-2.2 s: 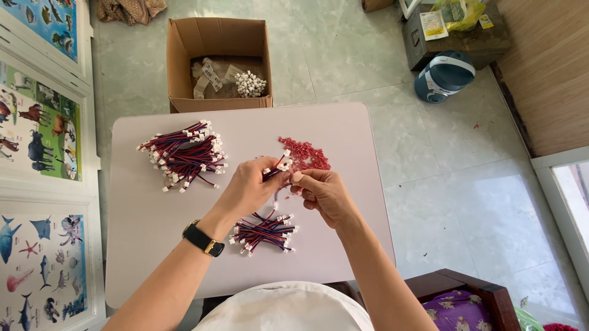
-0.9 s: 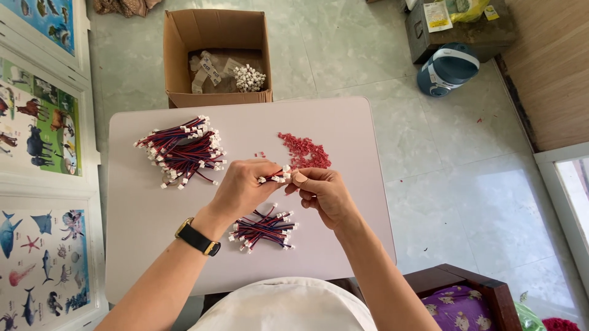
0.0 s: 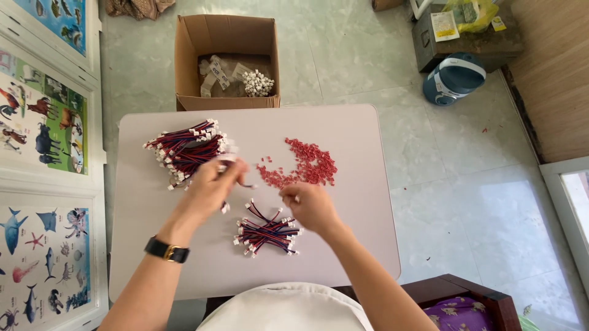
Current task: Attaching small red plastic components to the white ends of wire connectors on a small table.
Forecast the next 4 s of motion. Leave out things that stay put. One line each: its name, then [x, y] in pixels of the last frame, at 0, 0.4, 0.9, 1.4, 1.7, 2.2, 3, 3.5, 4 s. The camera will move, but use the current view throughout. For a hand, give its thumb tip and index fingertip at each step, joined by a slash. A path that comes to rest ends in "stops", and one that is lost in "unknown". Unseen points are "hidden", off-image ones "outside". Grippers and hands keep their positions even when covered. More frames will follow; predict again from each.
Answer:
bunch of red and blue wires with white connectors: [224, 167] [220, 177] [265, 159] [273, 175] [275, 182] [281, 189] [282, 189] [286, 184] [293, 193]
red and blue wire with white ends: hidden [272, 224] [284, 209] [276, 197] [286, 194] [292, 194] [295, 191] hidden hidden
left hand: [244, 161]/[243, 184] [235, 176]/[238, 177] [265, 160]/[265, 155] [299, 187]/[296, 186] [300, 188]/[295, 188] [290, 193]/[295, 190] [298, 192]/[302, 188] [290, 193]/[291, 197] [291, 197]/[291, 194]
right hand: [285, 198]/[283, 199] [286, 218]/[285, 219] [299, 196]/[298, 195] [299, 186]/[295, 184] [300, 190]/[296, 185] [300, 190]/[299, 192] [302, 188]/[299, 189] [305, 197]/[303, 197] [308, 240]/[306, 233]

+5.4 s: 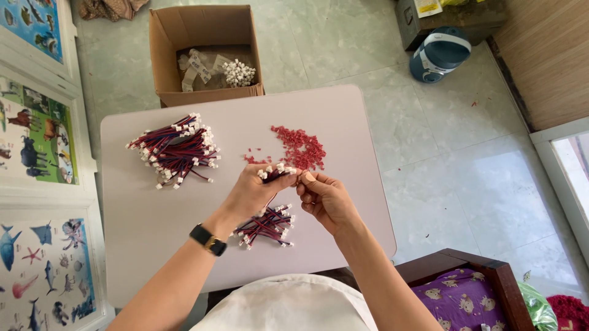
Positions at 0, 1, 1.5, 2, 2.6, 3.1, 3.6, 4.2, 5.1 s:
bunch of red and blue wires with white connectors: [273, 174] [292, 176] [287, 176] [284, 174] [280, 173] [246, 149] [265, 151] [277, 166] [279, 180]
red and blue wire with white ends: hidden [299, 194] [299, 184] [300, 180] [296, 180] hidden hidden hidden hidden
red and blue wire with white ends: hidden hidden hidden hidden hidden [268, 218] [280, 202] [281, 191] [291, 187]
left hand: [301, 178]/[293, 189] [295, 179]/[297, 176] [300, 178]/[304, 176] [297, 182]/[292, 187] [297, 185]/[286, 189] [254, 156]/[258, 166] [265, 157]/[262, 153] [297, 176]/[291, 178] [292, 185]/[292, 184]
right hand: [306, 172]/[302, 180] [304, 201]/[304, 197] [309, 178]/[305, 182] [307, 176]/[310, 166] [302, 175]/[300, 180] [281, 212]/[279, 205] [290, 197]/[291, 185] [298, 178]/[295, 177] [298, 183]/[297, 183]

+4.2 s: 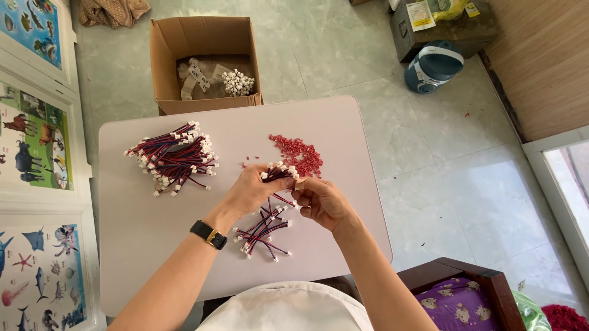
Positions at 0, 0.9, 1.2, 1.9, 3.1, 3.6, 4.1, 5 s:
bunch of red and blue wires with white connectors: [277, 174] [278, 187] [279, 186] [278, 177] [244, 141] [282, 178] [276, 171] [264, 157]
red and blue wire with white ends: [281, 198] [290, 194] [292, 193] [288, 190] hidden hidden hidden hidden
left hand: [297, 183]/[290, 186] [292, 192]/[292, 191] [296, 191]/[293, 193] [299, 193]/[300, 183] [264, 150]/[259, 155] [293, 186]/[292, 178] [296, 184]/[296, 185] [265, 164]/[260, 161]
right hand: [297, 185]/[295, 184] [298, 190]/[296, 191] [299, 190]/[298, 189] [292, 191]/[293, 191] [304, 187]/[303, 183] [304, 176]/[302, 183] [302, 176]/[301, 182] [297, 211]/[297, 209]

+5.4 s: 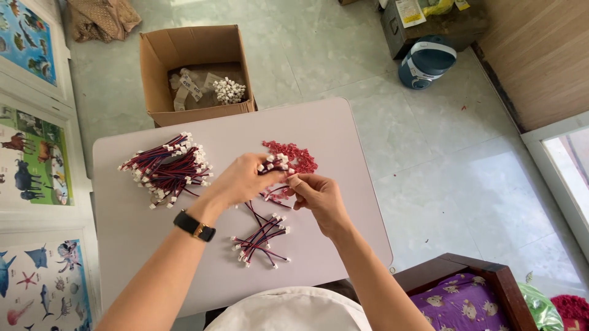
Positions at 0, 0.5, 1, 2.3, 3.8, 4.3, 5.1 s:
bunch of red and blue wires with white connectors: [271, 165] [275, 172] [276, 180] [270, 175] [264, 167] [283, 173] [275, 176]
red and blue wire with white ends: [277, 188] [288, 179] [290, 184] [285, 181] hidden hidden hidden
red and blue wire with white ends: [277, 202] [277, 202] [277, 202] [277, 202] [279, 201] [274, 197] [286, 185]
left hand: [279, 179]/[279, 181] [287, 180]/[287, 179] [284, 188]/[284, 188] [290, 187]/[282, 190] [263, 172]/[258, 170] [290, 180]/[292, 175] [280, 186]/[282, 186]
right hand: [292, 179]/[288, 181] [296, 177]/[291, 177] [295, 181]/[293, 184] [296, 179]/[296, 184] [299, 211]/[297, 208] [301, 178]/[300, 185] [294, 182]/[292, 185]

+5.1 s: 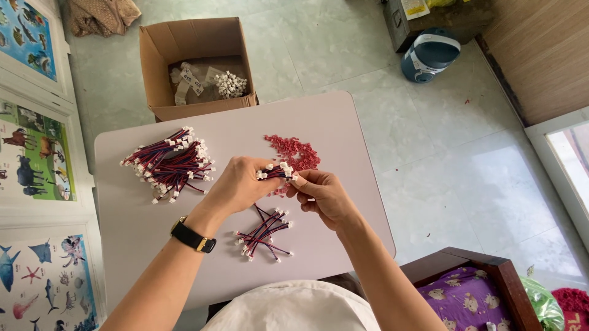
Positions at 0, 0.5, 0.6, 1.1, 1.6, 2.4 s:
bunch of red and blue wires with white connectors: [275, 172] [277, 173] [278, 169] [228, 148] [255, 159] [272, 191]
red and blue wire with white ends: hidden hidden hidden [266, 224] [268, 221] [282, 196]
left hand: [279, 182]/[282, 182] [284, 182]/[289, 180] [291, 186]/[289, 179] [236, 156]/[237, 167] [259, 169]/[253, 169] [283, 199]/[280, 197]
right hand: [294, 178]/[292, 181] [299, 175]/[296, 181] [295, 176]/[293, 183] [282, 214]/[278, 212] [284, 215]/[279, 211] [291, 197]/[297, 185]

